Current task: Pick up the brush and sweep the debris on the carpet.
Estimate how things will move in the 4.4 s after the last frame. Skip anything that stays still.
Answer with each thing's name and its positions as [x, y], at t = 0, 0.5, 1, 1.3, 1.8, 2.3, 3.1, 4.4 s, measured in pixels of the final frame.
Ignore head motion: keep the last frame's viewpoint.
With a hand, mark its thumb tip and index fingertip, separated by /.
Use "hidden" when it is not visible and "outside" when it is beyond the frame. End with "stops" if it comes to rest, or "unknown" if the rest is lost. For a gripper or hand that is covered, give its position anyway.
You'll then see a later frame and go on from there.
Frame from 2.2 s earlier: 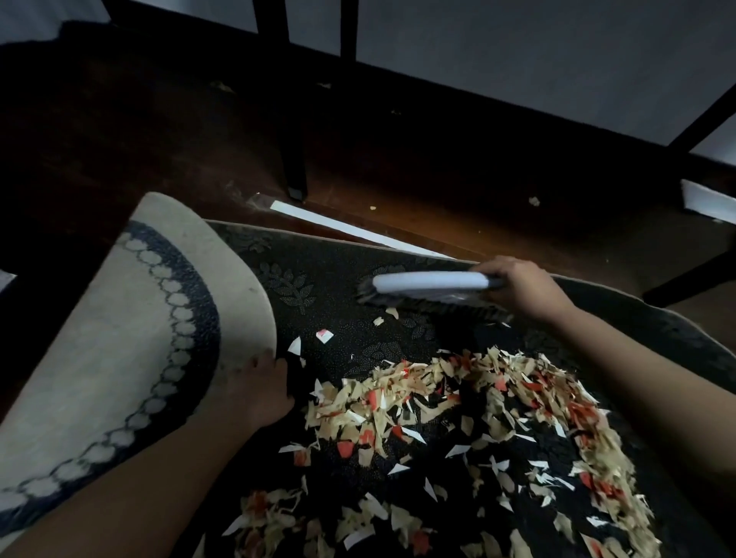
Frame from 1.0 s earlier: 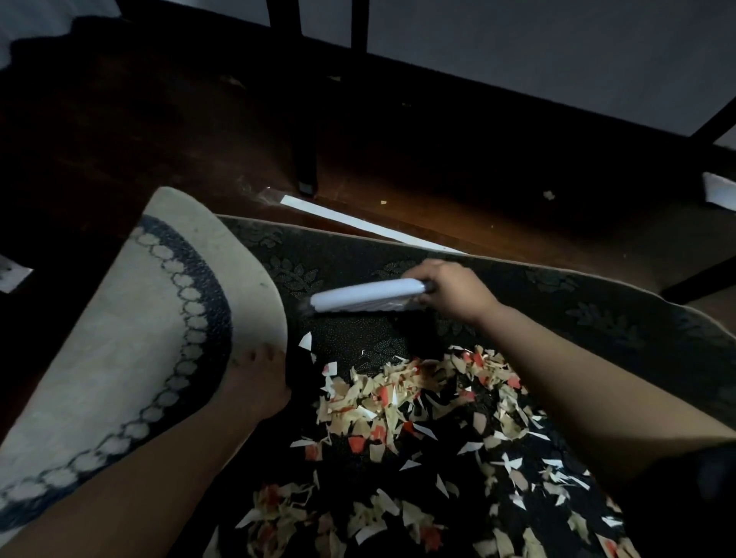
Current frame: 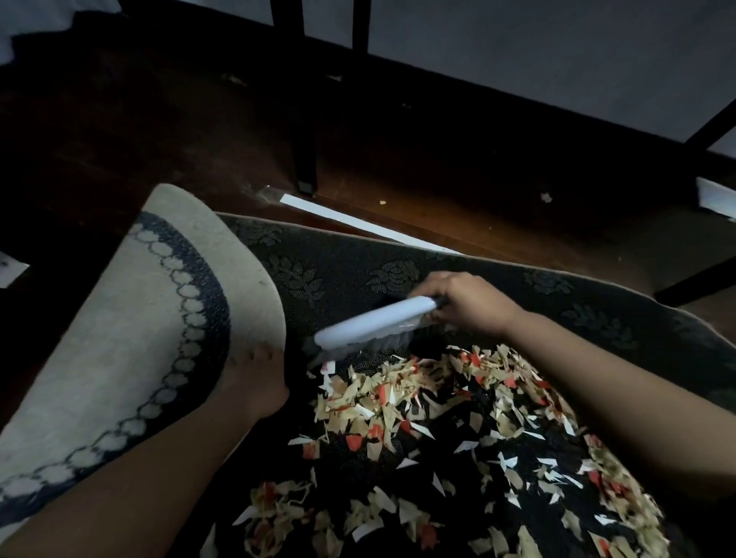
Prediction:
pale blue hand brush: [375, 327] [366, 290] [372, 308] [363, 328] [373, 298] [400, 341] [393, 314] [519, 330]
pile of paper scraps: [449, 435] [435, 439] [435, 439] [433, 439] [442, 438] [452, 434] [457, 444] [457, 444]
left hand: [284, 382]/[273, 352] [283, 382]/[272, 353] [282, 382]/[272, 358] [282, 381]/[272, 353] [284, 381]/[272, 356] [288, 385]/[277, 357] [295, 384]/[288, 364] [355, 389]/[345, 350]
right hand: [426, 315]/[406, 300] [408, 296]/[397, 277] [427, 297]/[406, 281] [408, 317]/[393, 303] [425, 294]/[407, 276] [458, 328]/[434, 313] [452, 315]/[430, 292] [586, 344]/[569, 317]

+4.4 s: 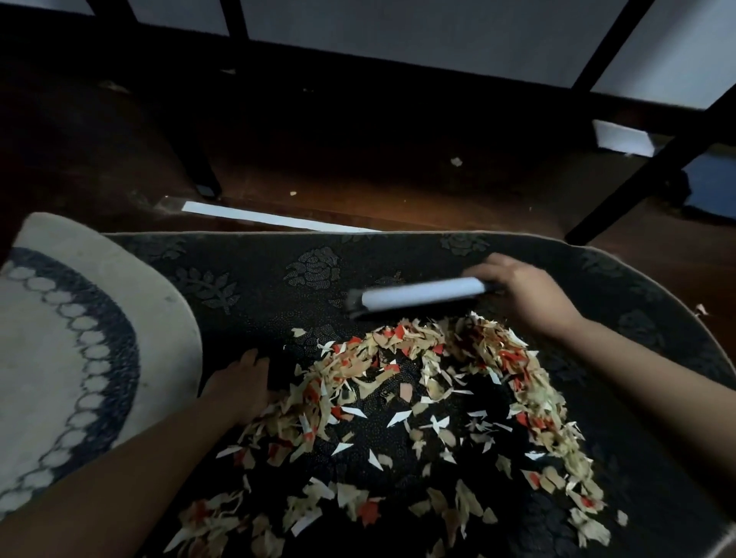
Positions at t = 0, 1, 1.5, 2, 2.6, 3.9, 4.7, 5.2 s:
pale blue hand brush: [421, 296] [364, 296] [372, 266] [375, 274] [352, 305] [307, 328] [312, 439] outside
pile of paper scraps: [412, 414] [412, 414] [412, 414] [412, 414] [409, 417] [398, 424] outside outside
left hand: [278, 387]/[266, 350] [268, 387]/[262, 355] [256, 388]/[254, 358] [255, 385]/[252, 356] [251, 380]/[245, 361] [217, 384]/[213, 369] outside/[98, 520] outside/[101, 557]
right hand: [481, 296]/[462, 274] [409, 300]/[396, 282] [420, 271]/[407, 251] [434, 272]/[416, 253] [410, 296]/[391, 282] [367, 301]/[342, 288] [390, 474]/[393, 416] outside/[261, 542]

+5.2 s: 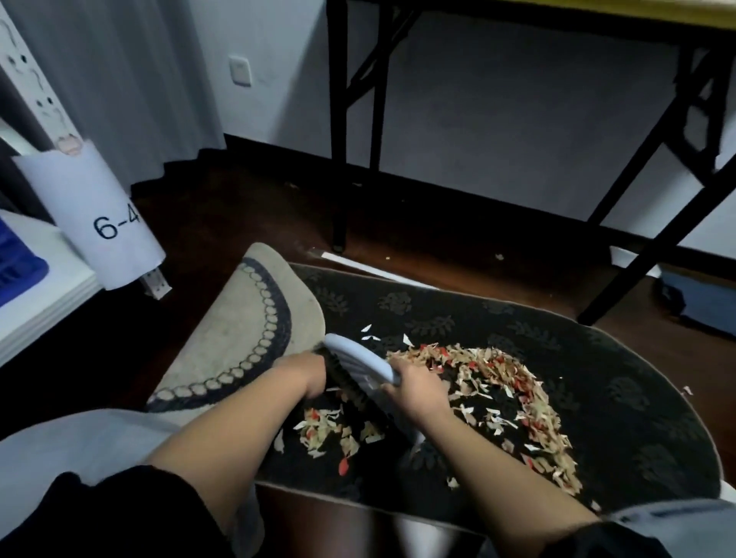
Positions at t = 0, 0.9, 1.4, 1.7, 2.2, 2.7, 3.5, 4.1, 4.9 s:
pale blue hand brush: [368, 380] [411, 386] [361, 403] [398, 389] [314, 415] [328, 408] [314, 432] [333, 413] [346, 397]
pile of paper scraps: [454, 405] [473, 394] [456, 394] [469, 393] [447, 389] [441, 385] [436, 385] [440, 385] [454, 386]
left hand: [314, 379]/[317, 366] [307, 411]/[304, 399] [304, 416]/[295, 409] [303, 425]/[298, 418] [272, 457]/[270, 438] [271, 465]/[273, 448] [272, 467]/[268, 455] [294, 478]/[305, 453] [322, 461]/[322, 442]
right hand: [382, 381]/[385, 368] [425, 384]/[433, 375] [379, 395]/[382, 388] [413, 384]/[419, 375] [326, 413]/[332, 403] [344, 403]/[347, 387] [326, 426]/[331, 415] [345, 408]/[353, 398] [357, 398]/[368, 391]

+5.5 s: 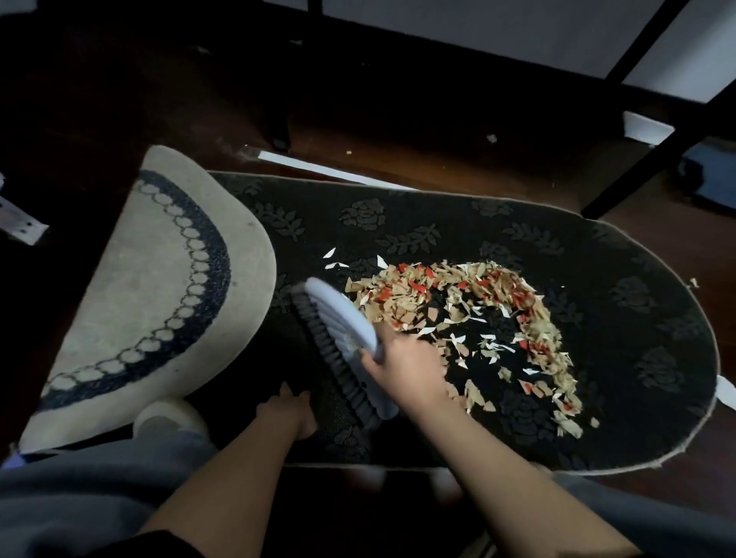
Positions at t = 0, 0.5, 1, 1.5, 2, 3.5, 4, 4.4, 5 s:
pale blue hand brush: [345, 345] [400, 336] [350, 328] [320, 307] [362, 300] [347, 274] [358, 264] [309, 255] [307, 263]
pile of paper scraps: [471, 330] [487, 326] [475, 325] [473, 323] [475, 320] [470, 328] stops
left hand: [312, 420]/[305, 385] [314, 408]/[305, 382] [315, 404]/[311, 372] [306, 390]/[292, 373] [292, 373]/[278, 360] [322, 311]/[326, 281] [343, 300]/[340, 275] [302, 296]/[296, 268] [299, 304]/[294, 279]
right hand: [362, 341]/[375, 329] [411, 331]/[429, 327] [363, 317]/[377, 312] [336, 303]/[353, 294] [375, 298]/[394, 303] [354, 411]/[362, 374] [357, 413]/[361, 374] stops

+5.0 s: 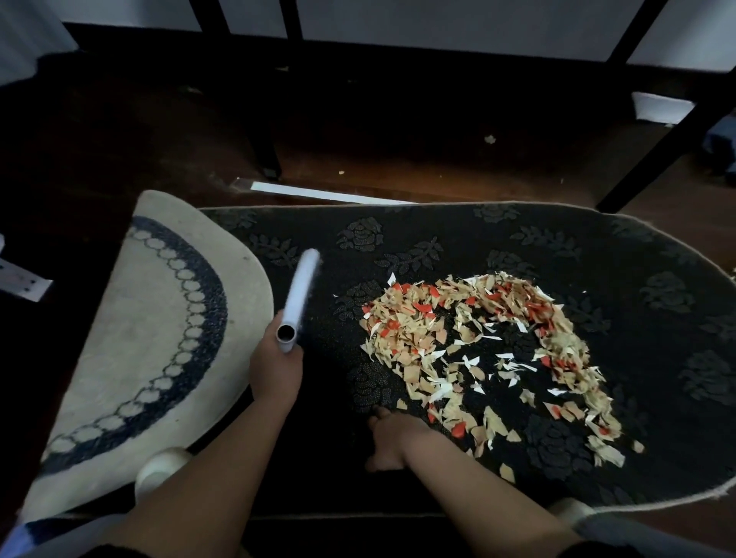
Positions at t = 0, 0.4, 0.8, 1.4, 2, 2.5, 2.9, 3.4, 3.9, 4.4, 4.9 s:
pale blue hand brush: [298, 299] [343, 309] [337, 316] [320, 316] [363, 305] [338, 278] [389, 283] [381, 289] [383, 280] [611, 174] outside
pile of paper scraps: [481, 351] [481, 351] [481, 351] [481, 351] [485, 351] [484, 350] [491, 351] [493, 351] [503, 371] stops
left hand: [292, 344]/[286, 317] [331, 357]/[323, 331] [331, 360]/[322, 340] [307, 323]/[298, 314] [347, 326]/[336, 316] [325, 297]/[312, 292] [358, 301]/[352, 289] [363, 310]/[351, 300] [367, 256]/[353, 263] [706, 219]/[648, 229] outside
right hand: [367, 459]/[368, 411] [368, 460]/[368, 411] [368, 462]/[367, 411] [369, 462]/[368, 412] [381, 454]/[380, 405] [380, 457]/[378, 405] [380, 456]/[379, 406] [390, 431]/[391, 401] [387, 320]/[410, 244] [588, 309]/[650, 209] outside

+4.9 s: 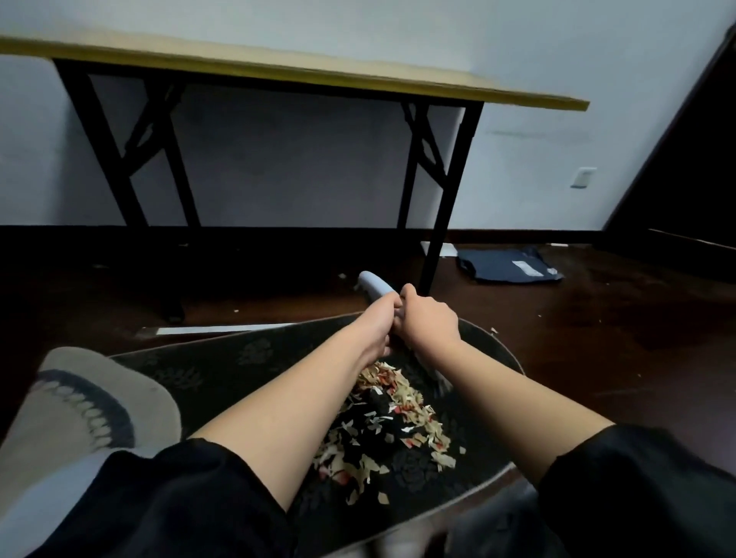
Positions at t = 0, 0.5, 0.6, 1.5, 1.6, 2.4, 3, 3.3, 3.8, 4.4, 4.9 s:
pale blue hand brush: [391, 306] [454, 381] [456, 394] [429, 404] [445, 405] [443, 408] [435, 403] [446, 415] [453, 404] [416, 402] [411, 350]
pile of paper scraps: [377, 423] [377, 423] [377, 423] [344, 408] [344, 408] [340, 410] [338, 410] [338, 411] [338, 411] [342, 407] [344, 400]
left hand: [401, 310]/[402, 318] [374, 395]/[366, 398] [358, 414]/[344, 415] [327, 467]/[316, 481] [326, 467]/[315, 481] [322, 470]/[313, 481] [323, 468]/[310, 474] [318, 471]/[301, 473] [323, 469]/[309, 477] [328, 443]/[320, 456] [331, 386]/[315, 367]
right hand: [400, 309]/[407, 299] [453, 371]/[463, 369] [455, 384]/[467, 382] [434, 403]/[444, 394] [448, 403]/[459, 397] [445, 406]/[456, 403] [442, 403]/[452, 396] [448, 413]/[460, 409] [456, 403]/[467, 402] [422, 400]/[432, 391] [413, 341]/[419, 330]

